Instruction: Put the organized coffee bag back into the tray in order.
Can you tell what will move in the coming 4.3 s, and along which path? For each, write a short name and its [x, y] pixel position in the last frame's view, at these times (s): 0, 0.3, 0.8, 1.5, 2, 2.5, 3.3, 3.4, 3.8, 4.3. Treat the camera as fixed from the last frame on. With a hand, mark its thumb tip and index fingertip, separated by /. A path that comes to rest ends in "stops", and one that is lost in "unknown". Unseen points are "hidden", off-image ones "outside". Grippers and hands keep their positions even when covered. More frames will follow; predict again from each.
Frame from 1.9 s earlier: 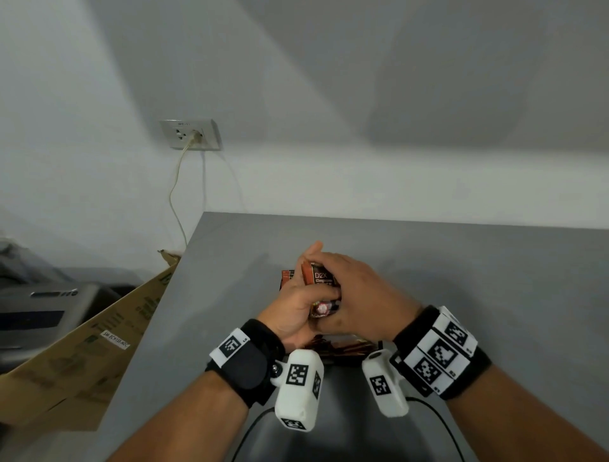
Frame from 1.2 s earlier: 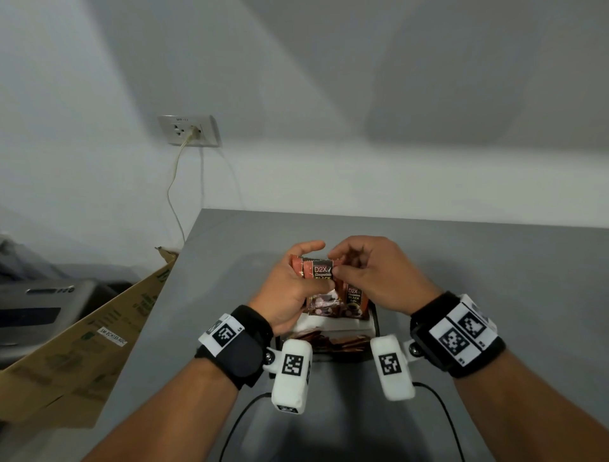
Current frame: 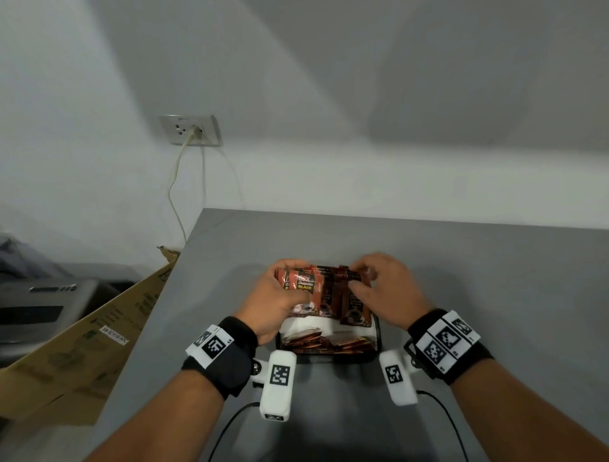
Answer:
bunch of orange-black coffee sachets: [300, 290] [291, 285] [271, 290] [291, 293] [248, 289] [258, 293] [247, 289] [248, 291] [265, 293] [249, 284]
left hand: [309, 302]/[308, 269] [311, 289]/[301, 263] [283, 291]/[281, 275] [303, 305]/[300, 274] [255, 294]/[259, 276] [264, 295]/[267, 277] [261, 288]/[258, 274] [263, 290]/[260, 276] [267, 299]/[271, 277] [270, 285]/[266, 269]
right hand: [353, 281]/[350, 272] [327, 280]/[323, 271] [340, 297]/[326, 295] [312, 283]/[306, 277] [312, 290]/[297, 294] [310, 289]/[295, 291] [312, 292]/[302, 297] [311, 292]/[302, 297] [304, 282]/[302, 285] [306, 283]/[300, 283]

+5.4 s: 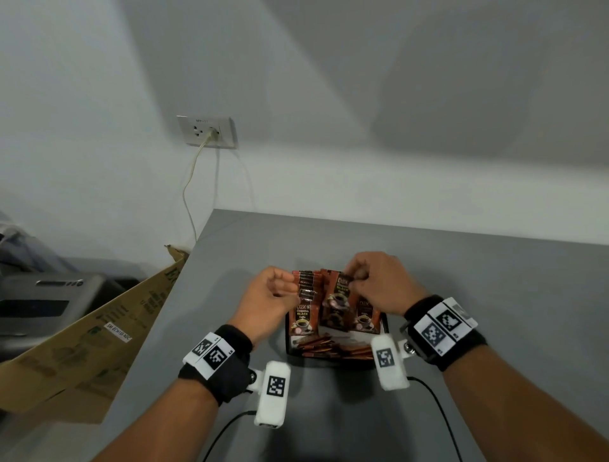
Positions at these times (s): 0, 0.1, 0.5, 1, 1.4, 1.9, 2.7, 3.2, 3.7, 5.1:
bunch of orange-black coffee sachets: [316, 344] [316, 344] [316, 344] [321, 341] [321, 338] [315, 328] [328, 279] [332, 278] [337, 275] [329, 272]
orange-black coffee sachet: [340, 292] [341, 306] [339, 311] hidden hidden hidden hidden hidden hidden hidden
left hand: [298, 298]/[293, 282] [296, 301]/[292, 286] [300, 332]/[306, 303] [313, 346]/[317, 320] [316, 343]/[320, 324] [312, 339]/[315, 316] [342, 284]/[353, 274] [346, 284]/[348, 264] [340, 281]/[339, 259] [335, 271]/[336, 255]
right hand: [350, 282]/[345, 279] [354, 298]/[348, 293] [353, 305]/[343, 302] [336, 331]/[330, 322] [338, 341]/[328, 326] [336, 339]/[329, 310] [323, 296]/[344, 235] [337, 289]/[343, 245] [365, 273]/[355, 260] [353, 272]/[340, 264]

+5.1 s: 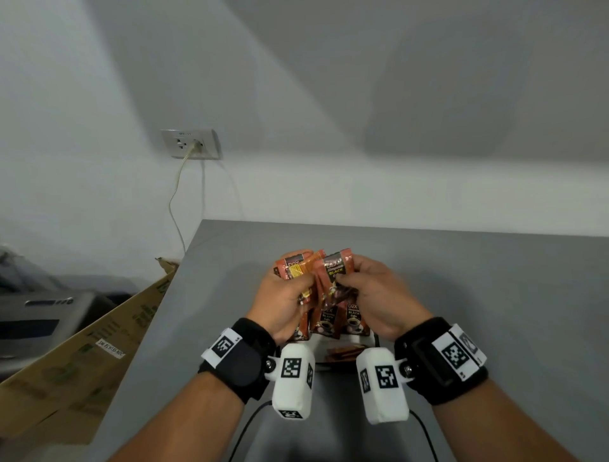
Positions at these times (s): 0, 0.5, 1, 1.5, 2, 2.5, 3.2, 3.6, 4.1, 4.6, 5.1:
bunch of orange-black coffee sachets: [315, 276] [317, 286] [320, 280] [322, 283] [321, 285] [320, 281] [321, 280] [324, 281] [313, 290] [315, 292] [303, 279]
left hand: [319, 276]/[320, 259] [319, 289]/[324, 271] [305, 280]/[314, 260] [319, 292]/[321, 268] [307, 267]/[324, 272] [315, 292]/[305, 260] [312, 271]/[312, 261] [306, 274]/[309, 273] [324, 275]/[333, 268] [332, 290]/[341, 277] [325, 282]/[315, 253]
right hand: [337, 275]/[324, 268] [337, 276]/[329, 274] [346, 279]/[332, 270] [340, 279]/[326, 273] [342, 282]/[330, 273] [347, 275]/[332, 270] [343, 276]/[327, 274] [348, 277]/[329, 274] [312, 295]/[320, 248] [309, 324]/[298, 274] [349, 270]/[345, 265]

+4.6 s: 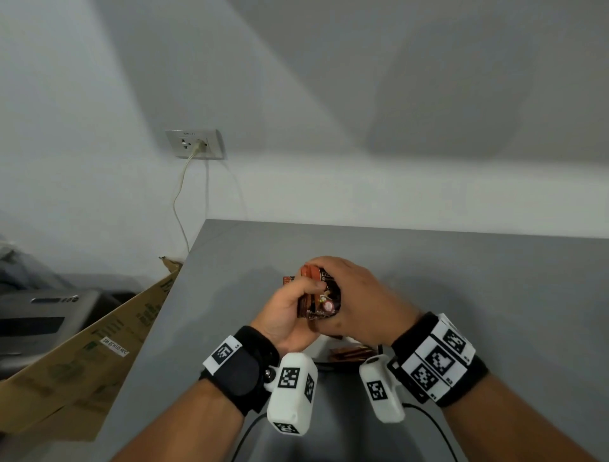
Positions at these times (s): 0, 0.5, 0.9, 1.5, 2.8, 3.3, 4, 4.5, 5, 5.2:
bunch of orange-black coffee sachets: [318, 291] [306, 279] [293, 289] [295, 296] [296, 301] [316, 297] [282, 301] [282, 294] [256, 300] [262, 301]
orange-black coffee sachet: hidden [350, 279] [361, 316] [357, 319] [358, 325] hidden hidden hidden hidden hidden
left hand: [335, 290]/[343, 277] [328, 281]/[318, 252] [308, 294]/[308, 279] [307, 305]/[309, 290] [308, 311]/[312, 292] [331, 316]/[326, 282] [286, 308]/[297, 284] [303, 304]/[292, 280] [266, 302]/[266, 283] [274, 310]/[271, 288]
right hand: [312, 324]/[301, 273] [352, 270]/[347, 264] [367, 308]/[359, 304] [365, 310]/[350, 300] [367, 319]/[354, 308] [335, 295]/[327, 286] [342, 311]/[325, 310] [314, 289]/[307, 288] [315, 309]/[296, 313] [311, 312]/[293, 313]

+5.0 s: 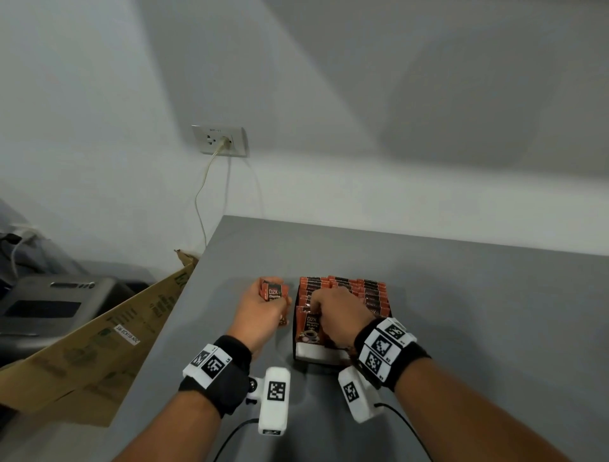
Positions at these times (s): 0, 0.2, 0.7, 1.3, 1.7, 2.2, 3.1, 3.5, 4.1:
bunch of orange-black coffee sachets: [274, 298] [280, 299] [278, 292] [286, 302] [291, 297] [292, 298] hidden hidden hidden
bunch of orange-black coffee sachets: [365, 358] [365, 358] [365, 358] [365, 358] [365, 358] [365, 358] [365, 358] [364, 359] [352, 352]
left hand: [284, 301]/[284, 282] [291, 309]/[289, 288] [290, 297]/[289, 280] [300, 314]/[294, 287] [310, 303]/[309, 286] [311, 308]/[311, 292] [366, 380]/[369, 336] [363, 369]/[367, 346] [338, 361]/[343, 341]
right hand: [331, 311]/[313, 314] [327, 314]/[310, 314] [332, 300]/[321, 296] [329, 307]/[319, 301] [358, 298]/[349, 297] [355, 319]/[348, 321] [397, 321]/[395, 321] [390, 332]/[381, 326] [369, 356]/[365, 360]

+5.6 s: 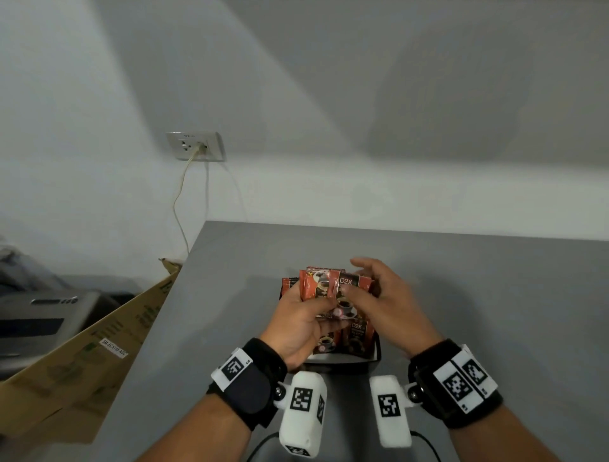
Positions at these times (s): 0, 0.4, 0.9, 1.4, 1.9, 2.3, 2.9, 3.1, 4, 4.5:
bunch of orange-black coffee sachets: [331, 292] [336, 288] [309, 282] [333, 280] [331, 284] [314, 286] [291, 297] [294, 300] [277, 304] [296, 311]
left hand: [336, 302]/[345, 283] [332, 291]/[335, 281] [319, 279]/[309, 264] [333, 285]/[335, 271] [335, 267]/[349, 271] [329, 284]/[332, 277] [302, 300]/[306, 295] [305, 307]/[305, 299] [284, 310]/[290, 295] [310, 329]/[309, 303]
right hand: [341, 289]/[346, 261] [361, 278]/[355, 271] [361, 285]/[360, 287] [355, 269]/[347, 265] [344, 271]/[329, 265] [332, 283]/[329, 267] [365, 330]/[354, 329] [362, 331]/[353, 322] [337, 325]/[325, 322] [320, 306]/[316, 292]

